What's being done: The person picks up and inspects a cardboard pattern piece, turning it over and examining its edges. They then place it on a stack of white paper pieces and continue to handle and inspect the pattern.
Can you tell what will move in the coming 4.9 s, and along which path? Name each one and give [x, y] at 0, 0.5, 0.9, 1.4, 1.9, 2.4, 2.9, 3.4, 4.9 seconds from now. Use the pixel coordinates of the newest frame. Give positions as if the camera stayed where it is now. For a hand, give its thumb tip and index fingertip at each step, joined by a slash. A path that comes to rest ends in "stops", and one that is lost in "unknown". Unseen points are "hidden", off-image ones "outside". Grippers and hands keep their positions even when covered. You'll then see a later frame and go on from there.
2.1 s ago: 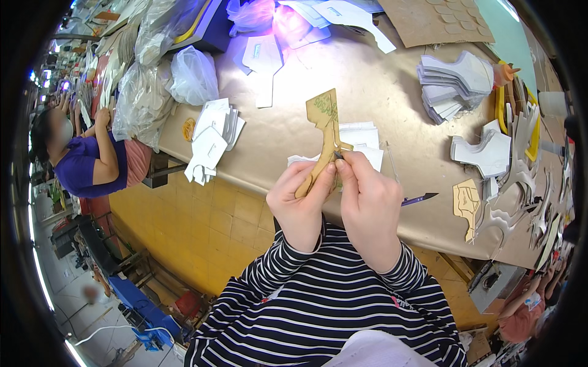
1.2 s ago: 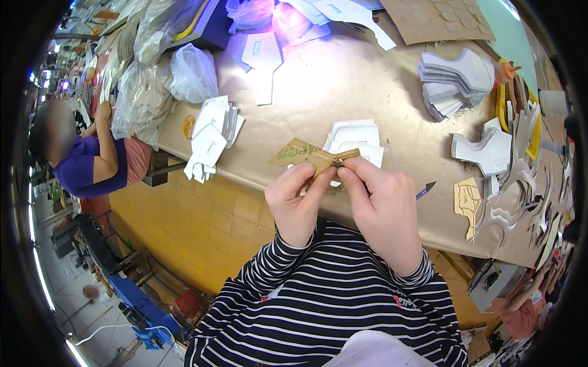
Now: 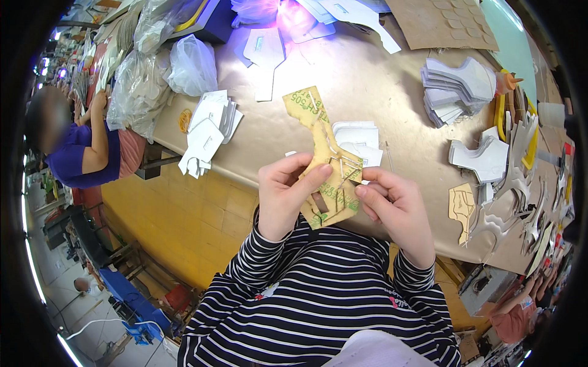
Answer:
tan slotted cardboard pattern with green print: [326, 161] [346, 138] [340, 140] [334, 146] [328, 143] [328, 142] [326, 142] [325, 140] [335, 93]
purple pen-like tool with black tips: [360, 183] [374, 207] [384, 198] [368, 189] [364, 170] [357, 176] [380, 193] [416, 191] [410, 132]
left hand: [326, 169]/[329, 156] [340, 178]/[338, 144] [324, 171]/[331, 146] [330, 172]/[330, 152] [329, 176]/[332, 147] [332, 172]/[331, 152] [331, 171]/[326, 153] [329, 163]/[324, 152] [340, 111]/[337, 108]
right hand: [358, 189]/[351, 179] [365, 173]/[353, 155] [372, 165]/[367, 142] [358, 173]/[354, 154] [359, 173]/[352, 160] [355, 179]/[349, 164] [353, 181]/[350, 161] [350, 170]/[348, 154] [351, 112]/[355, 114]

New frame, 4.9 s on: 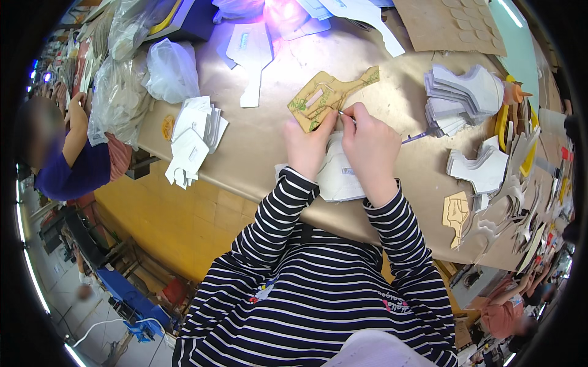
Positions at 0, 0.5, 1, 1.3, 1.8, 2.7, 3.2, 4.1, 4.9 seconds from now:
purple pen-like tool with black tips: [408, 140] [409, 149] [408, 142] [407, 144] [407, 150] [407, 146] [408, 147] [406, 145] [403, 151]

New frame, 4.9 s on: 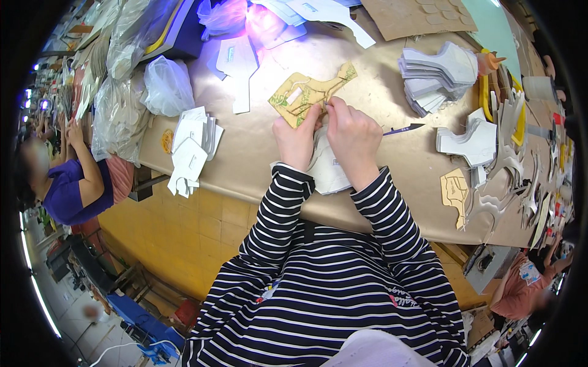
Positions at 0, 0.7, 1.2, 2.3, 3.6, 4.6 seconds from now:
tan slotted cardboard pattern with green print: [311, 94] [312, 90] [325, 91] [341, 135] [316, 168] [319, 171]
purple pen-like tool with black tips: [390, 133] [390, 131] [409, 157] [396, 159] [374, 178] [421, 192]
left hand: [316, 106]/[316, 107] [317, 104]/[317, 105] [324, 106]/[321, 104] [337, 168]/[333, 143] [333, 156]/[331, 139] [330, 157]/[326, 143]
right hand: [332, 109]/[333, 107] [332, 106]/[334, 103] [346, 127]/[348, 123] [378, 161]/[377, 146] [351, 174]/[348, 124] [352, 164]/[340, 122]

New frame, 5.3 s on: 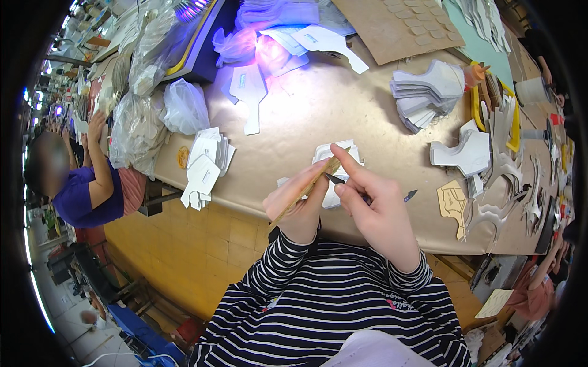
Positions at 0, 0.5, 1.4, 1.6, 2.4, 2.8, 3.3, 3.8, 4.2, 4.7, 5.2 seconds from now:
tan slotted cardboard pattern with green print: [312, 182] [308, 186] [312, 172] [309, 168] [333, 117] [338, 119] [337, 115] [337, 119] [339, 126] [336, 119] [365, 132]
purple pen-like tool with black tips: [366, 195] [407, 200] [409, 201] [367, 178] [380, 203] [383, 200] [373, 193] [371, 195] [367, 195] [404, 202] [401, 192]
left hand: [322, 175]/[319, 161] [315, 173]/[312, 160] [321, 171]/[316, 162] [319, 164]/[318, 156] [336, 180]/[331, 161] [328, 177]/[333, 159] [334, 174]/[336, 159] [331, 177]/[332, 158] [328, 175]/[324, 155] [322, 170]/[316, 162] [321, 171]/[318, 160]
right hand: [341, 190]/[335, 147] [335, 188]/[327, 151] [347, 190]/[337, 150] [369, 190]/[361, 153] [370, 180]/[359, 161] [373, 174]/[367, 157] [351, 182]/[350, 174] [346, 184]/[348, 181] [343, 183]/[345, 179] [342, 175]/[345, 171] [341, 168]/[342, 166]

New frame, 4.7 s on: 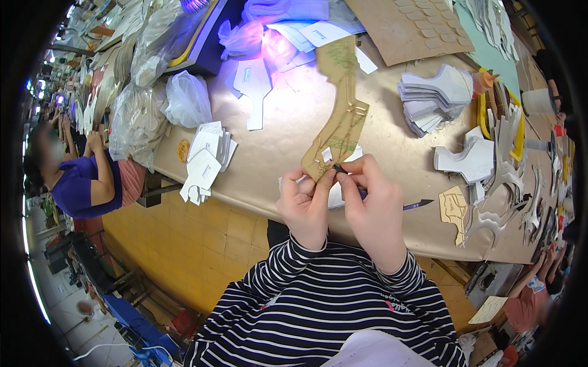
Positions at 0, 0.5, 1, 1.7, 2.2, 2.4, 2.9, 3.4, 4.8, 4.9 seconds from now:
tan slotted cardboard pattern with green print: [342, 119] [371, 134] [413, 139] [424, 178] [426, 180] [429, 183] [427, 187] [432, 196] [426, 188] [422, 190]
left hand: [326, 170]/[320, 162] [324, 171]/[322, 160] [354, 188]/[354, 169] [350, 187]/[357, 168] [353, 194]/[359, 176] [356, 197]/[362, 180] [354, 199]/[361, 183] [357, 202]/[366, 188] [355, 194]/[367, 185] [354, 192]/[365, 183]
right hand: [345, 176]/[349, 172] [345, 169]/[346, 167] [369, 169]/[377, 154] [368, 202]/[367, 186] [373, 207]/[370, 191] [377, 206]/[384, 179] [368, 217]/[366, 191] [380, 211]/[389, 190] [368, 215]/[371, 197] [366, 217]/[369, 199]

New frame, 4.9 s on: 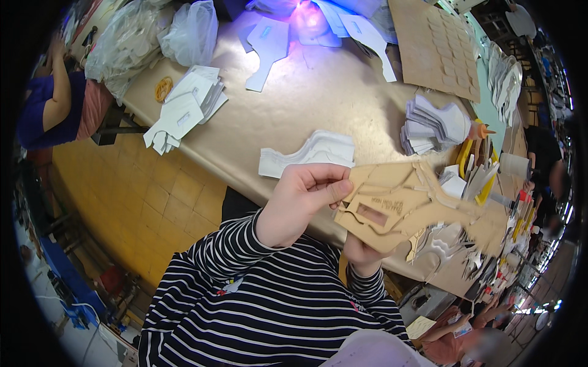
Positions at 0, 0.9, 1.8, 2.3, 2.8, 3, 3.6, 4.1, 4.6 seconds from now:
tan slotted cardboard pattern with green print: [412, 204] [410, 200] [402, 202] [404, 216] [378, 248] [376, 244] [399, 248] [391, 242] [387, 225]
purple pen-like tool with black tips: hidden hidden hidden hidden [387, 199] [399, 204] [347, 246] [346, 245] [363, 234]
left hand: [351, 186]/[359, 181] [347, 185]/[356, 178] [350, 198]/[357, 179] [346, 198]/[355, 191] [351, 198]/[357, 195] [350, 196]/[356, 193] [351, 204]/[356, 200] [343, 201]/[349, 198] [338, 185]/[343, 181]
right hand: [346, 214]/[356, 198] [356, 211]/[360, 200] [367, 209]/[384, 193] [349, 220]/[372, 205] [337, 219]/[360, 201] [337, 218]/[360, 200] [334, 223]/[357, 206] [335, 225]/[356, 209] [334, 222]/[355, 203]

